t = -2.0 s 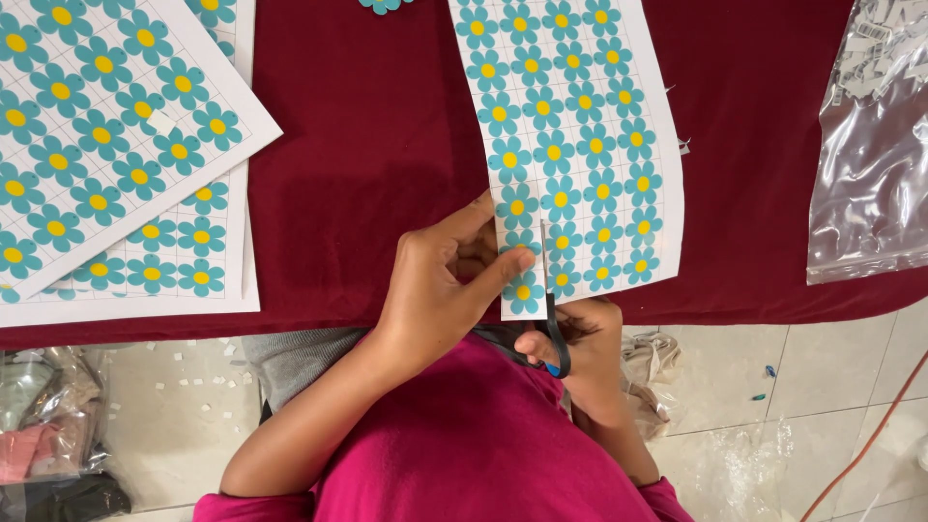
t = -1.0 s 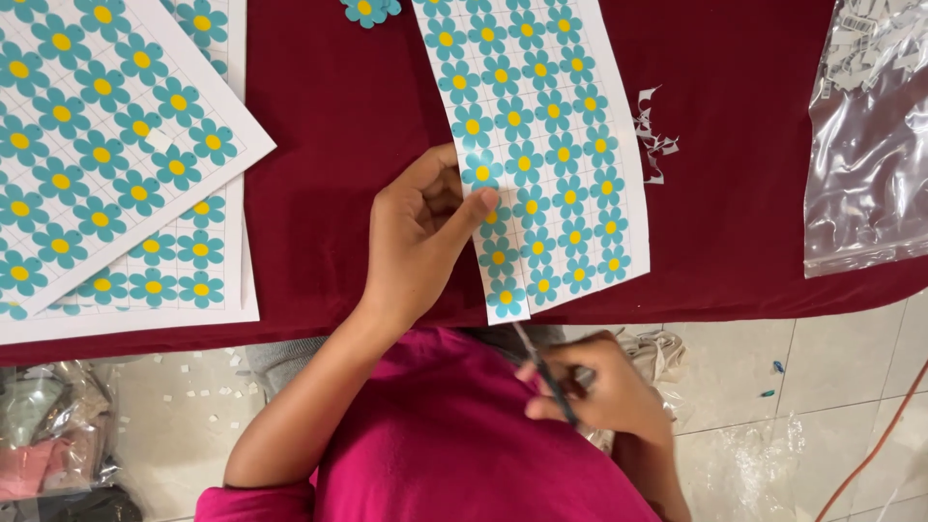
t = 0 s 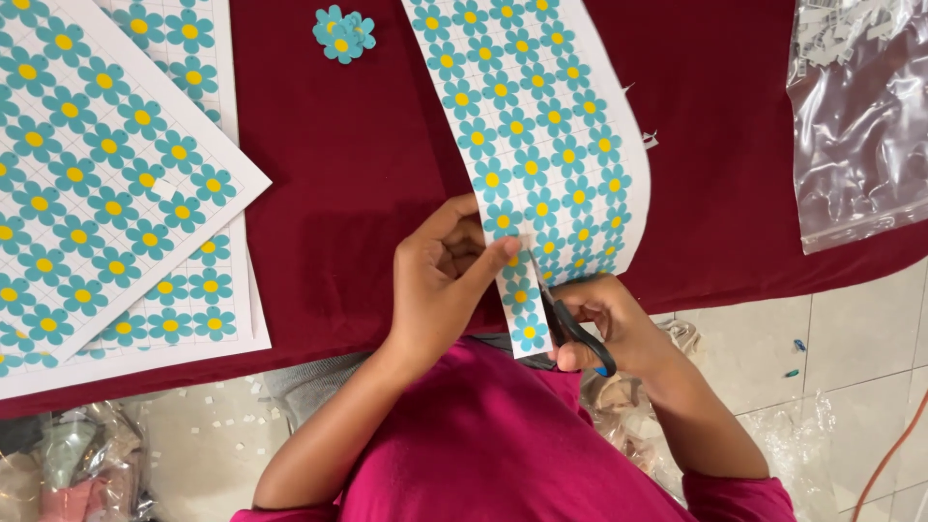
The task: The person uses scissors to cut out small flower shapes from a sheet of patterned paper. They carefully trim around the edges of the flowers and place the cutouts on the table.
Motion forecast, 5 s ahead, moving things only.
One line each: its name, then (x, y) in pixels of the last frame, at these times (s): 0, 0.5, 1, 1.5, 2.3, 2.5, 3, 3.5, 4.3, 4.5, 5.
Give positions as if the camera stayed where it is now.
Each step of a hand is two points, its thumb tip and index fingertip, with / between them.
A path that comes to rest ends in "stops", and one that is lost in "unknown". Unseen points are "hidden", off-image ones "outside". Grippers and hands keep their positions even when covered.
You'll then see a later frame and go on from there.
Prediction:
black scissors with blue trim: (557, 310) (551, 306) (544, 304) (548, 306) (541, 299) (539, 296) (537, 295) (585, 311) (527, 282) (527, 280) (524, 274)
narrow flower-patterned paper sheet: (539, 138) (552, 142) (550, 138) (560, 141) (546, 145) (552, 144) (560, 140) (545, 209) (526, 208) (523, 205) (516, 201)
left hand: (514, 239)/(502, 200) (521, 247)/(507, 204) (517, 241)/(502, 197) (522, 258)/(508, 205) (519, 263)/(506, 208) (519, 264)/(506, 205) (513, 256)/(500, 195) (470, 248)/(487, 208) (436, 250)/(447, 268) (434, 252)/(444, 273) (431, 253)/(444, 276)
right hand: (539, 372)/(545, 351) (528, 360)/(549, 338) (514, 345)/(543, 340) (518, 354)/(541, 337) (500, 330)/(537, 335) (500, 322)/(541, 337) (503, 339)/(541, 342) (560, 369)/(577, 341) (518, 336)/(528, 324) (517, 331)/(520, 316) (518, 318)/(528, 315)

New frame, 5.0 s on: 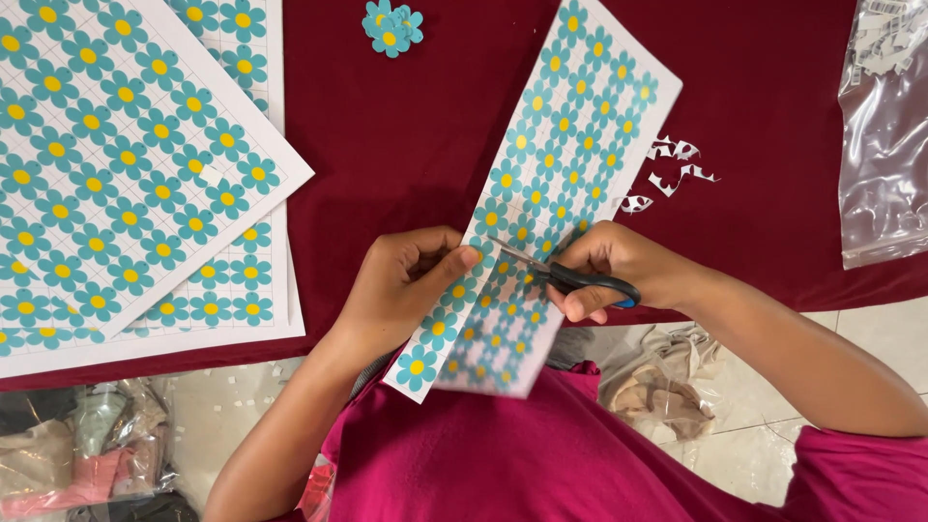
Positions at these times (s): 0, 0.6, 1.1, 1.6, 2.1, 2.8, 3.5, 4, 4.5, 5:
black scissors with blue trim: (558, 274) (558, 306) (554, 302) (550, 298) (538, 292) (553, 266) (711, 239) (824, 283) (836, 246) (721, 89)
narrow flower-patterned paper sheet: (551, 200) (564, 194) (572, 197) (568, 195) (557, 199) (558, 199) (568, 194) (706, 150) (761, 85) (761, 85)
small flower-printed paper piece: hidden hidden hidden hidden hidden (420, 305) (456, 312) (627, 321) (555, 329) (527, 117)
left hand: (467, 249)/(477, 271) (491, 277)/(461, 224) (500, 284)/(448, 226) (496, 282)/(440, 220) (489, 279)/(432, 210) (426, 260)/(427, 243) (499, 323)/(469, 314) (738, 235)/(729, 217) (632, 241)/(621, 248) (478, 95)/(498, 59)
right hand: (551, 319)/(560, 315) (548, 360)/(552, 334) (537, 357)/(547, 335) (538, 349)/(554, 328) (524, 343)/(546, 326) (578, 289)/(566, 253) (671, 247)/(700, 226) (783, 278)/(819, 263) (784, 246)/(821, 220) (682, 125)/(705, 92)

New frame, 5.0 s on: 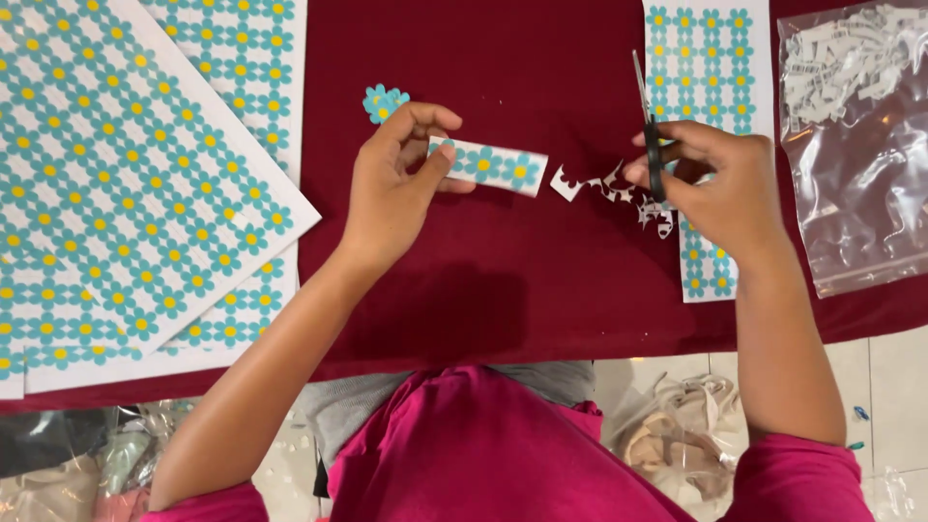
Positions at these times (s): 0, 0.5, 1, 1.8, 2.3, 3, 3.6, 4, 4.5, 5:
black scissors with blue trim: (651, 139) (553, 124) (519, 187) (512, 187) (511, 186) (511, 187) (522, 169) (517, 197) stops
small flower-printed paper piece: (487, 165) (501, 169) (461, 119) (459, 131) (455, 133) (467, 143) (445, 139) (464, 124) (465, 129) (469, 136)
left hand: (447, 151)/(460, 124) (489, 161)/(496, 138) (457, 114)/(451, 106) (456, 127)/(455, 124) (455, 125)/(447, 125) (469, 135)/(461, 133) (429, 130)/(451, 112) (458, 129)/(444, 116) (463, 135)/(447, 127) (470, 142)/(453, 135)
right hand: (623, 169)/(641, 143) (524, 148)/(534, 126) (499, 241)/(511, 220) (505, 230)/(502, 215) (497, 230)/(506, 220) (487, 224)/(502, 222) (496, 208)/(514, 213) (491, 235)/(510, 224) stops

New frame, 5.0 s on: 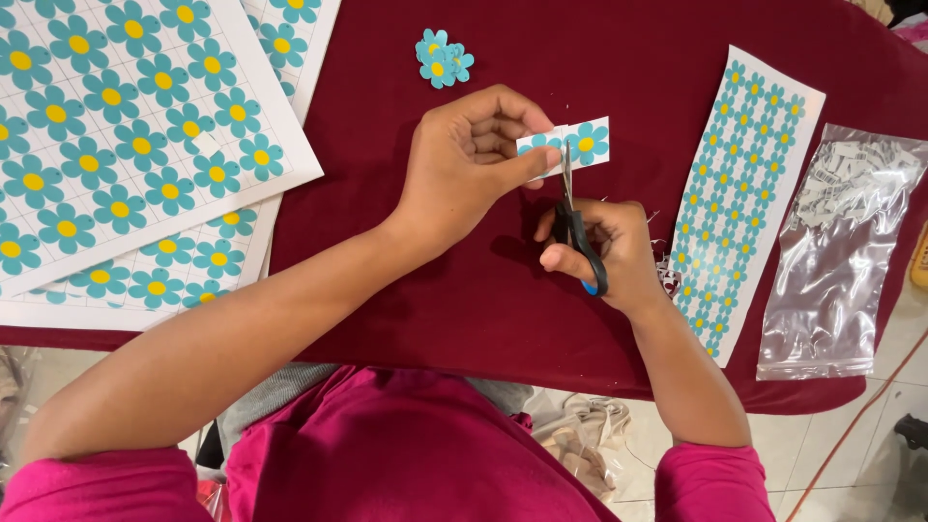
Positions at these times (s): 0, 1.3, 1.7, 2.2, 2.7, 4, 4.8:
black scissors with blue trim: (571, 218) (599, 205) (581, 223) (580, 215) (591, 207) (580, 222) (575, 225)
small flower-printed paper piece: (564, 148) (545, 144) (557, 159) (556, 166) (568, 156) (559, 153) (552, 156)
left hand: (562, 155)/(545, 140) (547, 140)/(552, 124) (568, 166)/(553, 139) (569, 171)/(546, 146) (571, 168)/(548, 136) (559, 136)/(544, 120) (557, 128)/(540, 120)
right hand: (539, 253)/(542, 246) (559, 241)/(557, 234) (546, 258)/(548, 245) (548, 249)/(552, 251) (557, 243)/(556, 243) (549, 258)/(564, 264) (544, 261)/(562, 264)

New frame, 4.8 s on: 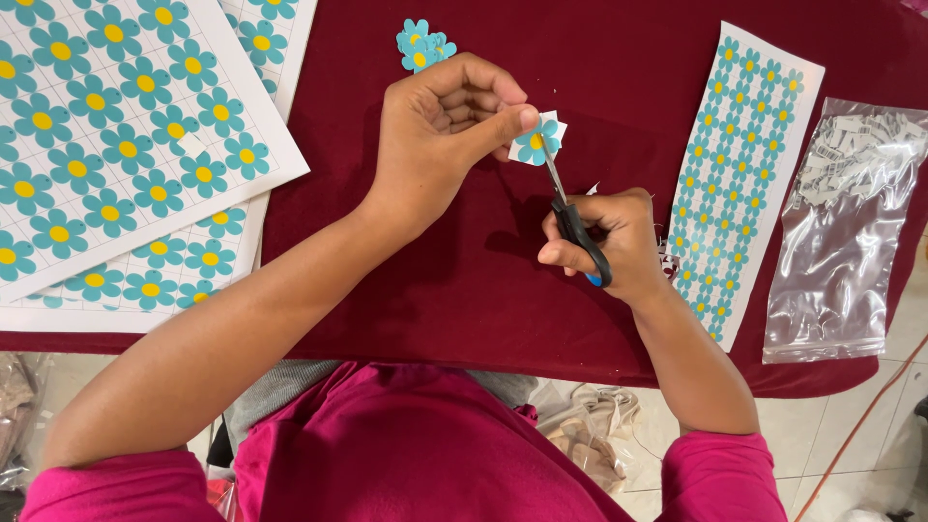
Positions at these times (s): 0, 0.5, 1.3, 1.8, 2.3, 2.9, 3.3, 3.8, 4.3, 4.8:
small flower-printed paper piece: (535, 142) (541, 147) (562, 156) (565, 159) (564, 161) (564, 161) (565, 159) (564, 155) (555, 147) (548, 142)
left hand: (539, 113)/(522, 106) (546, 128)/(529, 108) (555, 160)/(547, 138) (559, 173)/(529, 158) (557, 167)/(540, 151) (562, 173)/(525, 162) (562, 170)/(527, 157) (557, 164)/(537, 146) (547, 148)/(547, 127) (537, 128)/(544, 106)
right hand: (535, 249)/(554, 252) (538, 255)/(548, 252) (556, 239)/(545, 235) (556, 237)/(539, 232) (562, 247)/(546, 238) (549, 239)/(543, 239) (546, 235)/(549, 242) (544, 231)/(549, 240) (541, 228)/(554, 249) (537, 228)/(555, 253)

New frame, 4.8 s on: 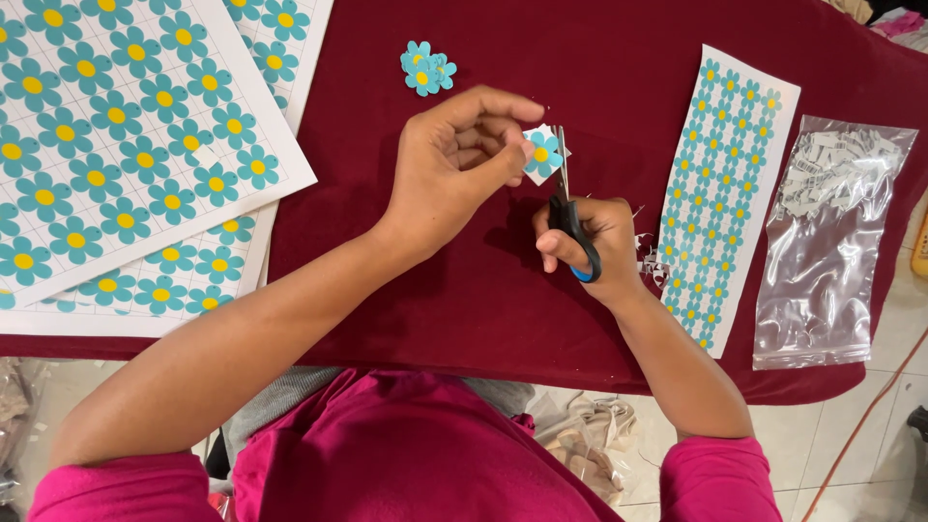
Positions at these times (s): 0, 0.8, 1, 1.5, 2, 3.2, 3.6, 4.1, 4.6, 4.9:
left hand: (530, 141)/(537, 121) (543, 152)/(526, 130) (547, 155)/(528, 136) (548, 167)/(537, 141) (550, 177)/(542, 147) (539, 161)/(547, 134) (539, 161)/(546, 130) (536, 144)/(527, 118) (534, 131)/(530, 121) (535, 134)/(509, 127)
right hand: (532, 235)/(549, 260) (525, 232)/(538, 254) (526, 239)/(530, 242) (530, 244)/(529, 245) (533, 237)/(533, 246) (526, 246)/(527, 235) (524, 237)/(525, 233) (521, 234)/(526, 237) (519, 242)/(529, 248) (527, 250)/(541, 262)

